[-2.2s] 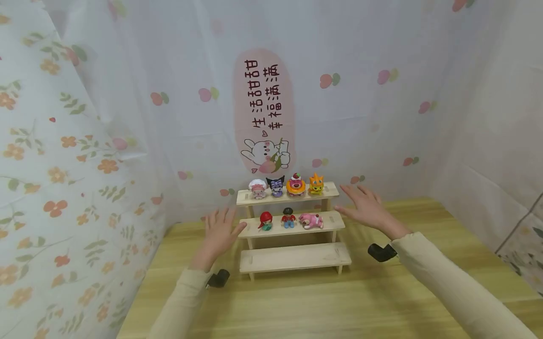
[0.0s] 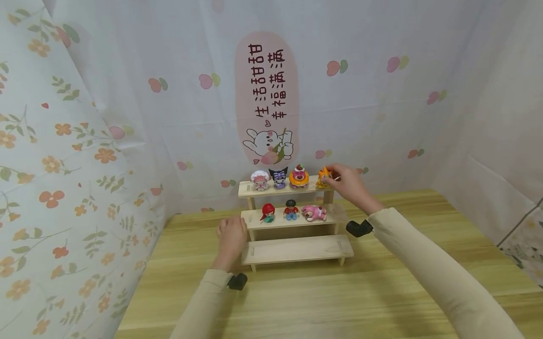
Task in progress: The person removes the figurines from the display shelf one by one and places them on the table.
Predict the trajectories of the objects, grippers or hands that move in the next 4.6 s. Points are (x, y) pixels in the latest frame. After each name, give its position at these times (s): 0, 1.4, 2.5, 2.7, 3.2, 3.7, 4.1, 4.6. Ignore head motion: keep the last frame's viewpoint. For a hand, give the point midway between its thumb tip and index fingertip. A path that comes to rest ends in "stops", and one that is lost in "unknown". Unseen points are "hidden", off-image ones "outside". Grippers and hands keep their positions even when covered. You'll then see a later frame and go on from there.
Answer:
orange-yellow spiky figurine: (324, 178) (362, 234) (364, 257) (359, 260) stops
right hand: (325, 175) (364, 236) (365, 258) (360, 259) (360, 260) (358, 246) (350, 230) (336, 217)

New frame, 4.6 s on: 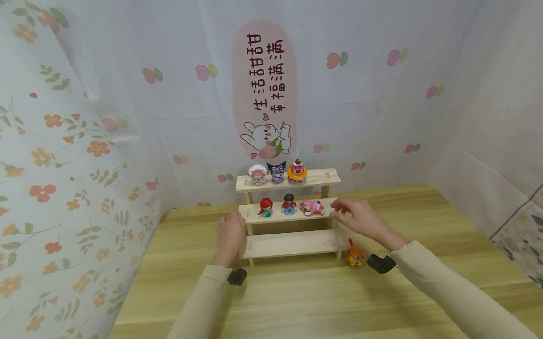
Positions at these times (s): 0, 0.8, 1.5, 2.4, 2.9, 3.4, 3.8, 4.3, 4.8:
pink bear figurine with orange ring: (297, 171) (297, 171) (297, 171) (297, 172) (300, 172) (309, 174) (324, 177) (344, 188) (364, 210)
right hand: (334, 212) (319, 191) (308, 167) (297, 161) (300, 163) (310, 165) (326, 169) (346, 179) (368, 203)

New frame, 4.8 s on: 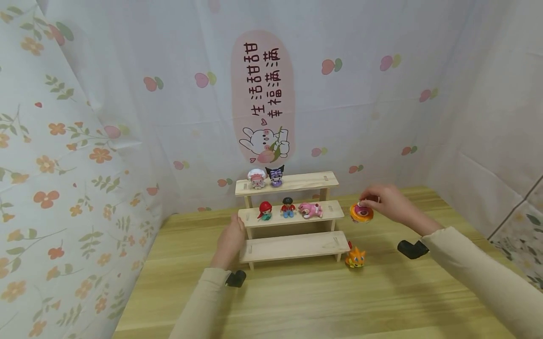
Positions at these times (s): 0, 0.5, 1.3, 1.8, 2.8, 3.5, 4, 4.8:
pink bear figurine with orange ring: (361, 212) (372, 235) (373, 257) stops
right hand: (365, 205) (375, 229) (375, 249) (373, 247) (361, 219) (339, 202) (321, 192) (295, 170)

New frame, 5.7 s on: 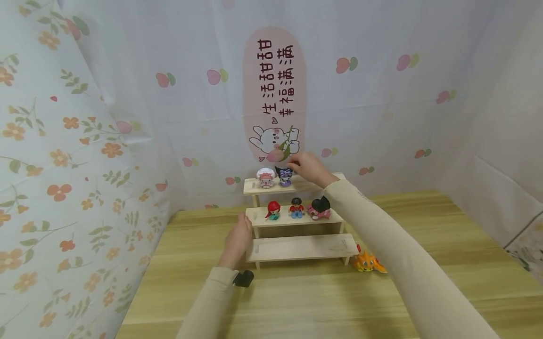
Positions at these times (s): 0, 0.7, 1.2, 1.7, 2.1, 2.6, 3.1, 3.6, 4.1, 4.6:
purple and black Kuromi figurine: (285, 176) (286, 178) (293, 179) (316, 179) (337, 186) (357, 199) (384, 217) (399, 238) (405, 257) (405, 259)
right hand: (290, 167) (293, 167) (301, 170) (325, 170) (347, 175) (368, 189) (396, 209) (411, 232) (417, 249) (415, 251)

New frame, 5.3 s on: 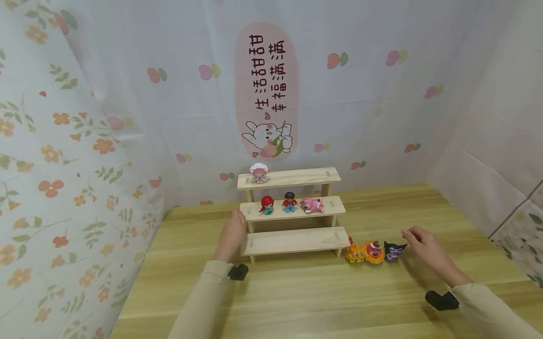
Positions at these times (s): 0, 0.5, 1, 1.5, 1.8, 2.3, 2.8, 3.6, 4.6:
right hand: (407, 234) (386, 221) (349, 211) (337, 206) (327, 204) (312, 196) (303, 186) (284, 168) (263, 163)

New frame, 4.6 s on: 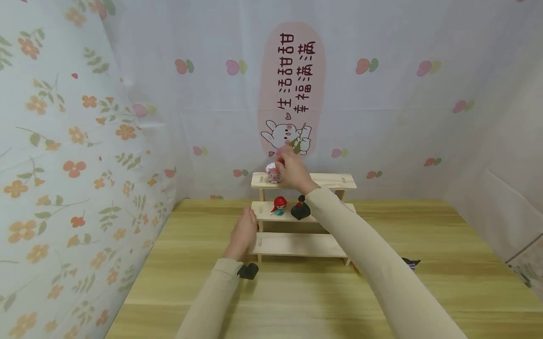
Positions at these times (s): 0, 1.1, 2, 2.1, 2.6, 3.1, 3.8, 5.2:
pink figurine with white bonnet: (273, 172) (290, 174) (331, 178) (334, 181) (357, 191) (377, 204) (409, 234) (427, 263)
right hand: (279, 164) (298, 165) (341, 169) (345, 171) (368, 183) (389, 198) (422, 227) (432, 248)

